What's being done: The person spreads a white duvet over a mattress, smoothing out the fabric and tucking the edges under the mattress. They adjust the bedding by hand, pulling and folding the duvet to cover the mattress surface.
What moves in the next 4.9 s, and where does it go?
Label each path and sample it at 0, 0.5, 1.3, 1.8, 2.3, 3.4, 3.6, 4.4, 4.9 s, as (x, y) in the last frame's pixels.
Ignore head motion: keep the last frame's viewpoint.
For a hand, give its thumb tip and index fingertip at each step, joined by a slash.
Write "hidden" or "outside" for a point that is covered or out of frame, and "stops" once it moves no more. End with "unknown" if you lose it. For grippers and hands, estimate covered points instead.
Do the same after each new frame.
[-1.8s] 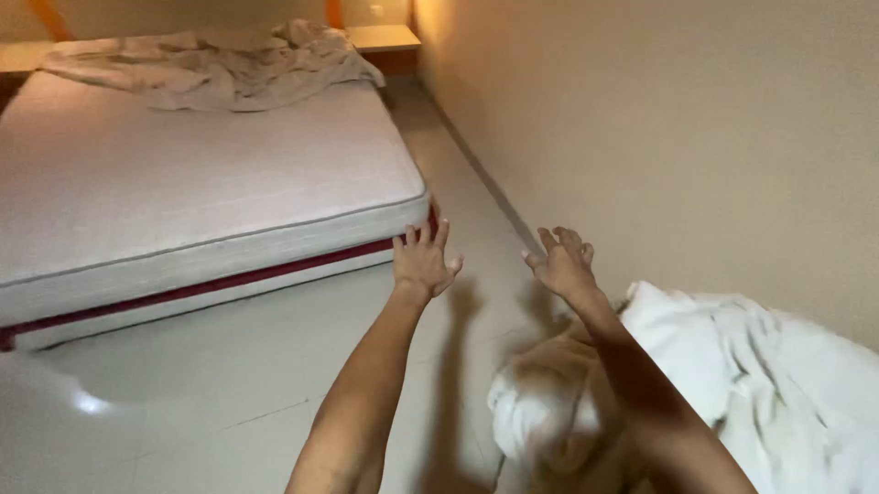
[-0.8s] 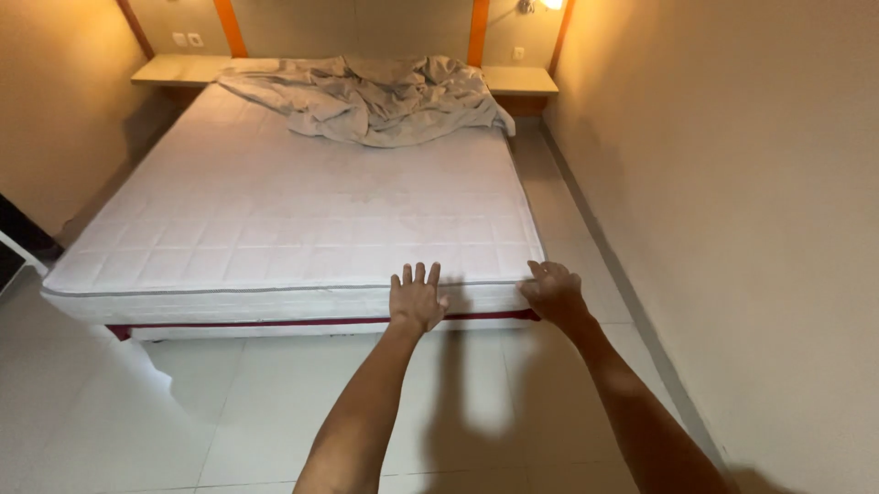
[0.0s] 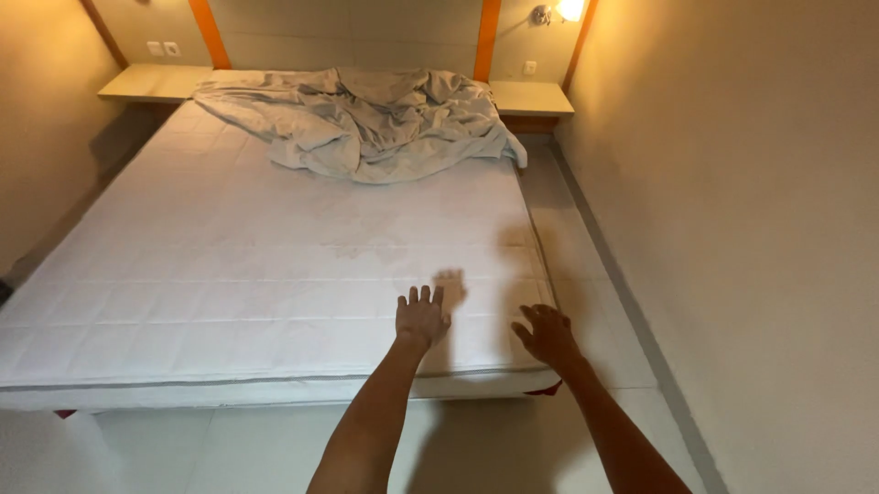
left hand: (447, 316)/(436, 285) (498, 267)/(485, 244) (534, 207)/(524, 195) (548, 167)/(538, 158) (541, 142)/(531, 134) (523, 125)/(509, 119) (510, 122)/(502, 109) (454, 113)/(451, 112) (444, 100)/(436, 98)
right hand: (514, 325)/(523, 306) (560, 271)/(564, 262) (582, 210)/(579, 201) (579, 161)/(576, 157) (566, 135)/(561, 132) (528, 112)/(522, 110) (513, 109)/(503, 105) (469, 107)/(459, 96) (459, 99)/(454, 101)

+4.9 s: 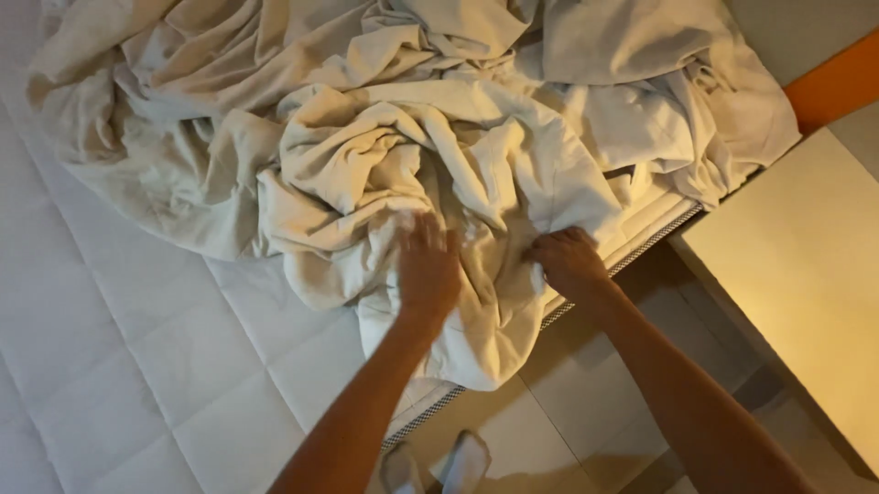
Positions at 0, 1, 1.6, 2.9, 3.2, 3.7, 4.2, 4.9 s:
white quilted duvet: (378, 172) (362, 196) (354, 196) (363, 201) (373, 204) (366, 196) (356, 214) (357, 227)
left hand: (453, 252)/(442, 228) (489, 310)/(494, 287) (476, 319)/(472, 256) (498, 297)/(491, 287) (493, 329)/(487, 322) (490, 337)/(479, 319) (556, 267)/(528, 253) (504, 280)/(494, 283)
right hand: (543, 266)/(522, 257) (573, 234)/(552, 204) (500, 293)/(504, 286) (518, 323)/(507, 307) (576, 263)/(587, 222) (598, 225)/(606, 222) (604, 223)/(614, 213) (625, 210)/(625, 206)

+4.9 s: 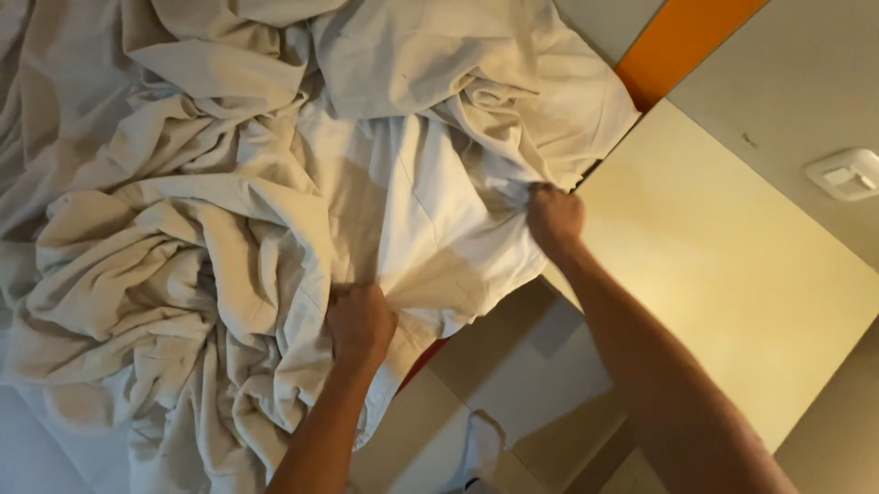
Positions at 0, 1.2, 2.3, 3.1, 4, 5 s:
white quilted duvet: (268, 247) (255, 282) (240, 244) (276, 215) (251, 208) (245, 225)
left hand: (387, 305)/(380, 309) (419, 274)/(418, 248) (420, 302)/(408, 266) (402, 313)/(388, 279) (401, 305)/(405, 272) (331, 317)/(331, 306)
right hand: (533, 203)/(534, 198) (573, 159)/(576, 153) (534, 218)/(547, 210) (550, 233)/(549, 233) (513, 253)/(513, 244) (397, 249)/(416, 244)

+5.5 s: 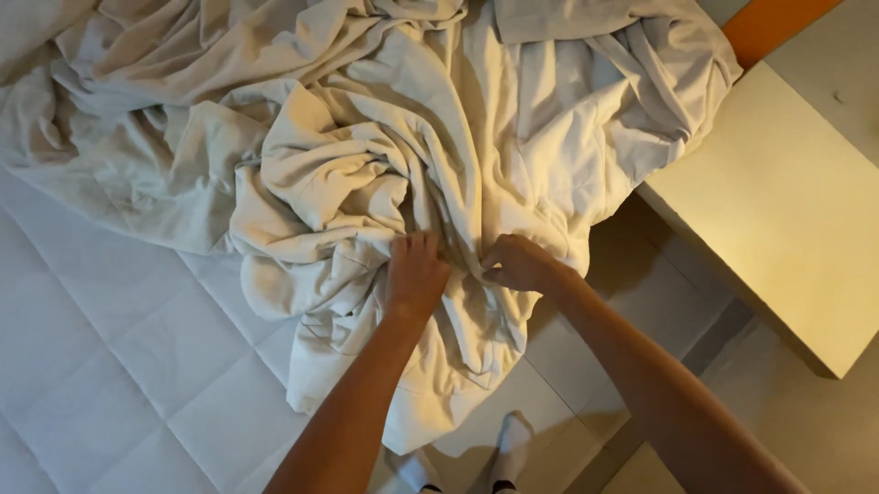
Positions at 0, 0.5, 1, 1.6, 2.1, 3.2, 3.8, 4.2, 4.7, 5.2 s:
white quilted duvet: (385, 192) (410, 209) (413, 231) (414, 247) (408, 252) (393, 234) (395, 237) (383, 232) (356, 232) (337, 212)
light grey bed sheet: (536, 19) (536, 19) (536, 19) (536, 19) (536, 19) (536, 19) (536, 19) (536, 19) (475, 26) (517, 46)
left hand: (439, 265)/(435, 260) (467, 248)/(464, 235) (469, 230)/(458, 223) (451, 268)/(445, 273) (433, 259)/(421, 248) (393, 197)/(387, 196) (378, 201)/(368, 182) (351, 207)/(337, 184) (352, 181)/(345, 153) (357, 181)/(351, 153)
right hand: (489, 279)/(485, 269) (464, 251)/(468, 241) (556, 218)/(547, 207) (528, 243)/(536, 220) (507, 246)/(512, 239) (443, 203)/(457, 195) (473, 193)/(469, 155) (407, 201)/(397, 144) (396, 147)/(398, 142) (592, 43)/(600, 40)

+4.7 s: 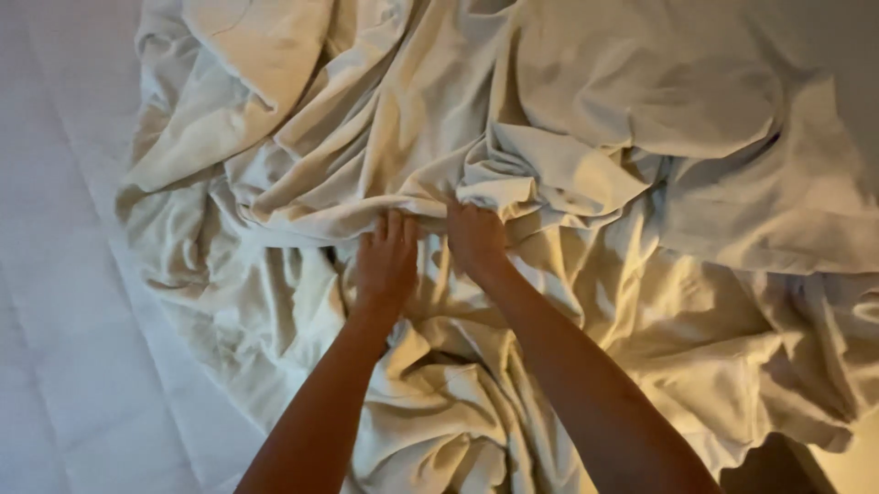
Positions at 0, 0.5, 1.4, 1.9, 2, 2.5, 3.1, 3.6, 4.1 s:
white quilted duvet: (398, 302) (383, 278) (398, 273) (398, 273) (398, 273) (398, 273) (377, 262) (392, 243) (386, 245)
light grey bed sheet: (556, 123) (594, 137) (619, 150) (691, 226) (734, 252) (815, 283) (736, 192) stops
left hand: (405, 246)/(403, 218) (410, 247)/(409, 218) (441, 239)/(436, 190) (570, 253)/(575, 208) (614, 268)/(630, 219) (604, 257)/(603, 219) (437, 230)/(418, 235) (386, 214)/(383, 206) (463, 271)/(448, 277)
right hand: (455, 215)/(457, 211) (678, 140)/(688, 138) (478, 246)/(473, 168) (602, 236)/(600, 238) (665, 246)/(662, 249) (625, 233)/(633, 211) (479, 235)/(486, 218) (443, 234)/(477, 211) (482, 233)/(488, 208)

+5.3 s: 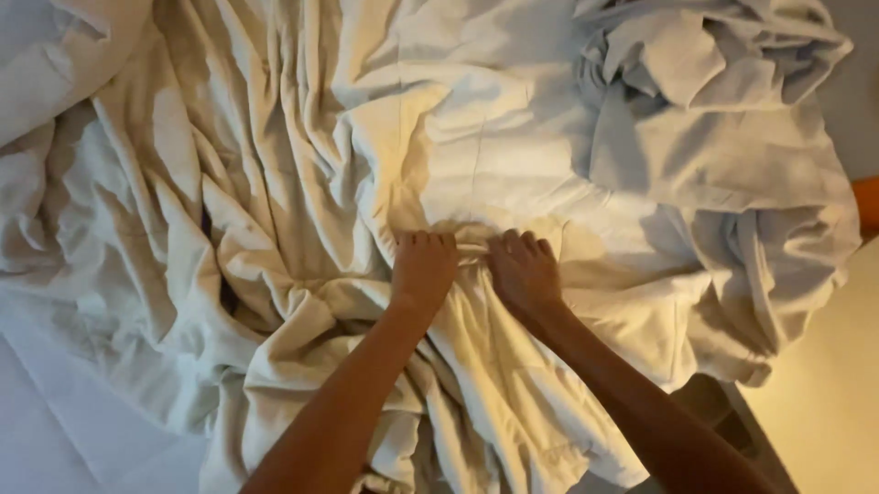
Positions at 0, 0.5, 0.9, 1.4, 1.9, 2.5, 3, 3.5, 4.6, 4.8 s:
white quilted duvet: (378, 226) (392, 241) (371, 262) (383, 256) (345, 290) (347, 297) (339, 301) (339, 294) (366, 285) (345, 305)
left hand: (446, 257)/(442, 246) (442, 269)/(439, 251) (414, 313)/(408, 311) (413, 308)/(409, 302) (382, 325)/(382, 322) (424, 379)/(424, 372) (454, 400)/(441, 376) (451, 388)/(453, 372) (478, 379)/(475, 364) (522, 387)/(515, 346)
right hand: (488, 265)/(495, 247) (512, 298)/(510, 277) (512, 298)/(524, 283) (429, 413)/(446, 381) (457, 381)/(472, 352) (449, 395)/(462, 395) (535, 342)/(572, 352) (565, 367)/(567, 375) (564, 355)/(578, 340) (535, 368)/(547, 340)

